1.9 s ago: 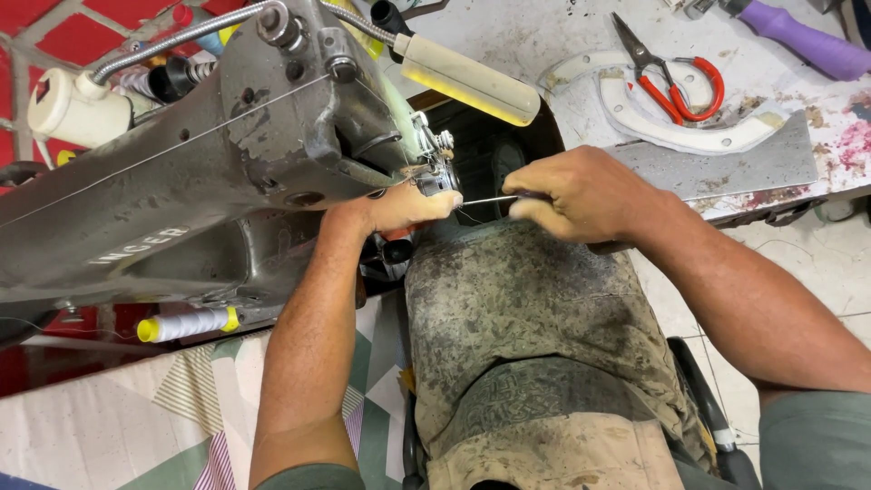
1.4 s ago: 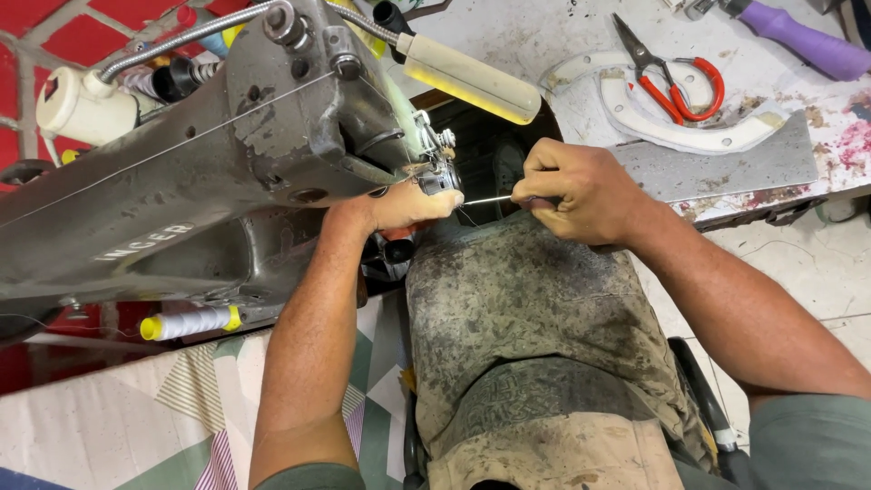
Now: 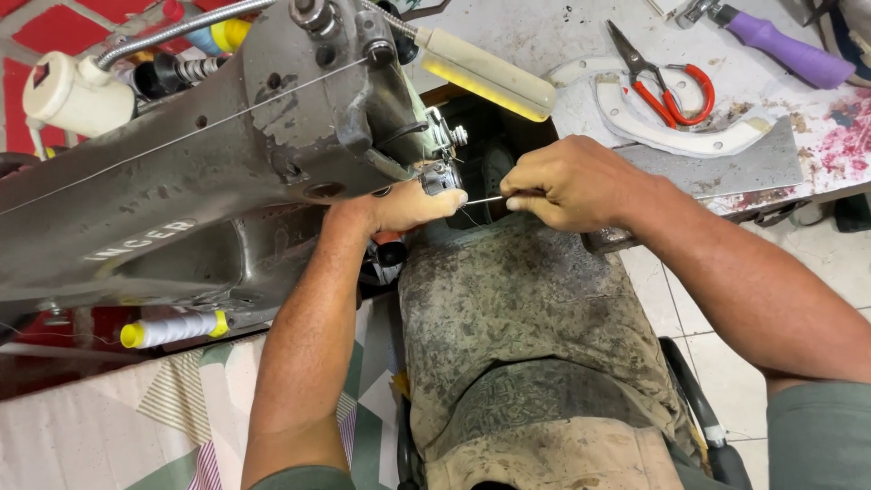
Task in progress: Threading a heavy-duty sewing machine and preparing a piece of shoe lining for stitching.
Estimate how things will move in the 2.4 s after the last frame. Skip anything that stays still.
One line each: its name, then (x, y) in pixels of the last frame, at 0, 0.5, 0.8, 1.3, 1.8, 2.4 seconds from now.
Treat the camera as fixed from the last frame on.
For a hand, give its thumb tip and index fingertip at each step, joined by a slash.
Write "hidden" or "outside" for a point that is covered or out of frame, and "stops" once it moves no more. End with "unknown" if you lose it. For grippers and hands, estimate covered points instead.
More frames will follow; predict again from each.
small screwdriver with translucent handle: (509, 196) (502, 199) (495, 196) (498, 187) (617, 63) (617, 63)
left hand: (473, 204)/(458, 208) (472, 212)/(451, 202) (421, 218)/(385, 199) (398, 190)/(374, 207) (391, 204)/(377, 206) (393, 228)/(357, 180)
right hand: (505, 198)/(520, 207) (509, 202)/(523, 212) (525, 197)/(523, 197) (507, 184)/(518, 182) (463, 194)/(480, 132) (539, 203)/(533, 212)

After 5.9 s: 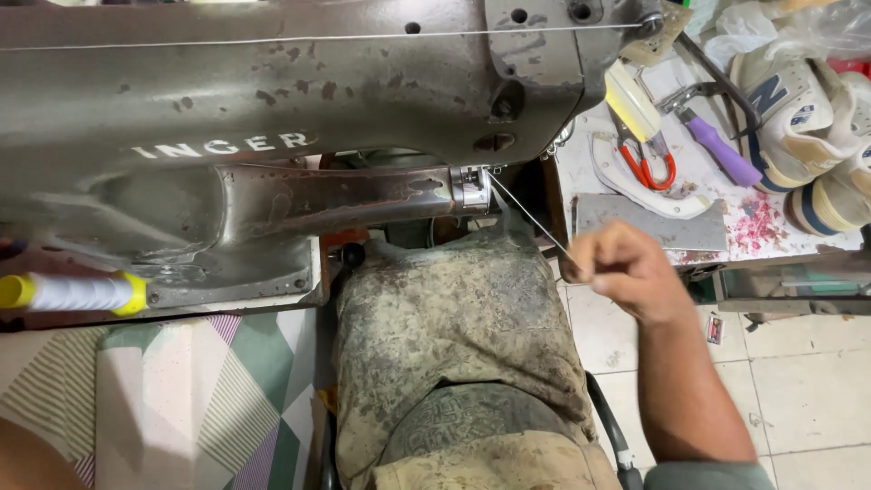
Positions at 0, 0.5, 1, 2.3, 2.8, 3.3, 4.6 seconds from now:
curved white shoe lining piece: (637, 195) (629, 186) (639, 185) (445, 345) (476, 278) (484, 221) (480, 224)
white sewing thread: (527, 214) hidden hidden (493, 185) (507, 176) (507, 181) (498, 199)
right hand: (589, 282)/(610, 265) (653, 210)/(663, 193) (636, 228)/(649, 220) (478, 216)/(492, 184) (534, 195)/(524, 200) (536, 195)/(526, 205) (510, 234)/(508, 246)

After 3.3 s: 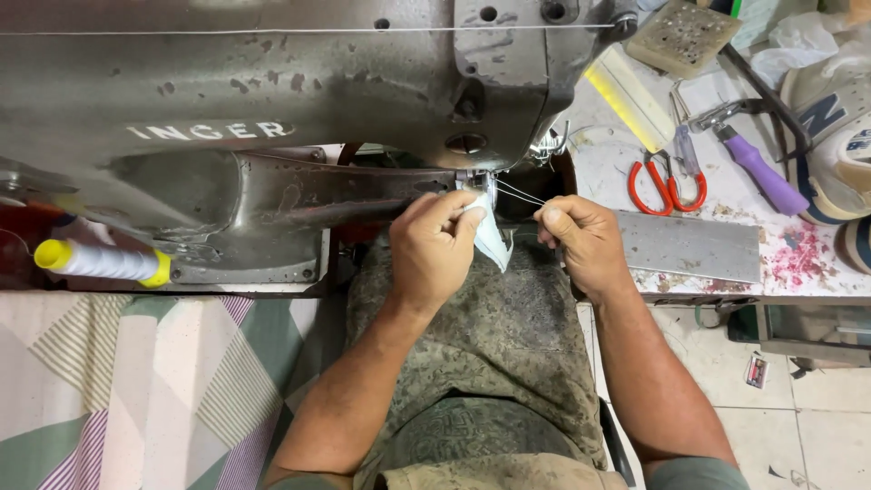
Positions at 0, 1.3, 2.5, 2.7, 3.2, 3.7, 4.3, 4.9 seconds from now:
white sewing thread: (519, 193) (505, 210) (497, 187) (497, 186) (495, 186) (502, 177) (508, 169) (506, 168)
small metal adjustment knob: (9, 184) (9, 184) (9, 184) (9, 184) (9, 184) (9, 184) (9, 184) (31, 168)
left hand: (480, 208)/(474, 194) (480, 212)/(475, 209) (482, 212)/(477, 209) (482, 209)/(477, 205) (67, 222)/(117, 234) outside outside (6, 164)/(71, 218)
right hand: (547, 209)/(537, 219) (514, 248)/(513, 259) (493, 194)/(498, 196) (494, 193)/(499, 195) (496, 198)/(503, 204) (505, 201)/(508, 206) (514, 185)/(517, 187) (508, 188)/(512, 187)

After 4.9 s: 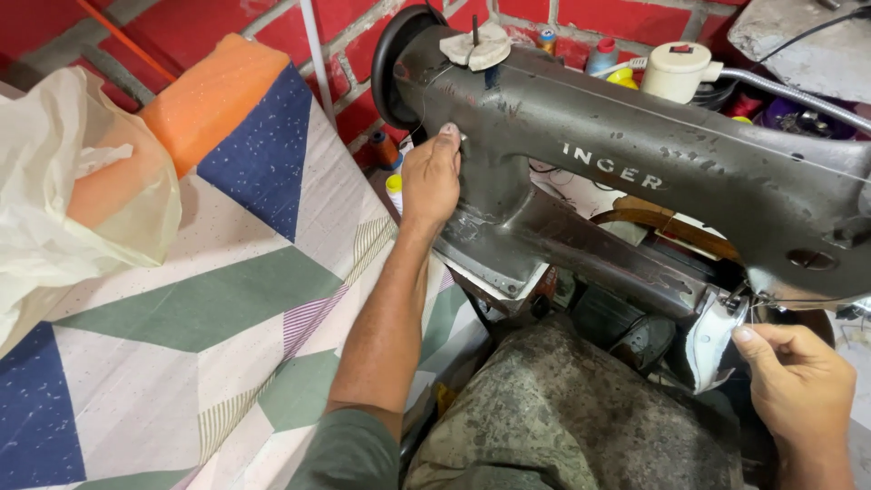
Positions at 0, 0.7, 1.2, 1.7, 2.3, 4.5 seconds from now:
small metal adjustment knob: (456, 137) (457, 146) (456, 143) (456, 147) (455, 145) (473, 150)
left hand: (446, 130)/(448, 172) (449, 134)/(465, 173) stops

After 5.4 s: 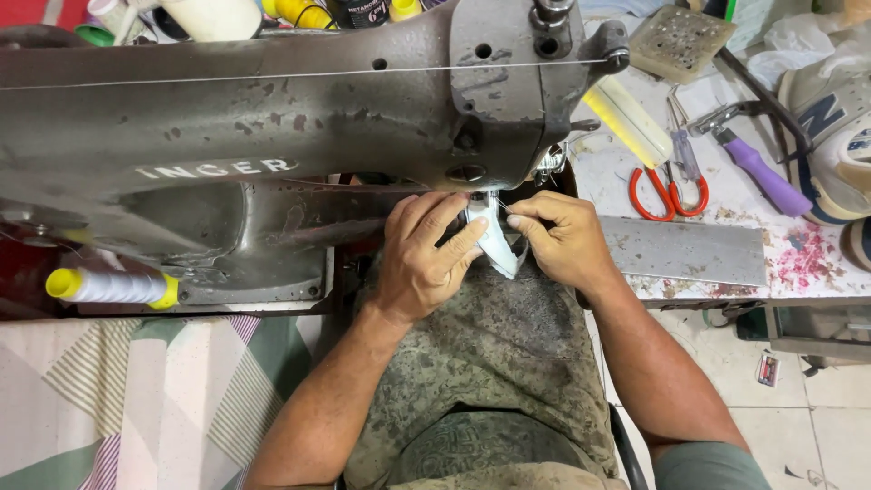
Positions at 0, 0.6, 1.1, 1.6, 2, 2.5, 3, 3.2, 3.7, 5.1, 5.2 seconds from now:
curved white shoe lining piece: (493, 240) (488, 241) (488, 241) (488, 241) (498, 247) (505, 256) (503, 253) (502, 255) (500, 252) (503, 246) (501, 244)
white sewing thread: (502, 204) (504, 204) (510, 208) (523, 200) (506, 201) (497, 203) hidden hidden hidden hidden hidden
right hand: (510, 213)/(505, 215) (519, 212)/(513, 213) (521, 210)/(514, 212) (557, 195)/(550, 210) (512, 190)/(527, 180) (500, 216)/(495, 209) stops

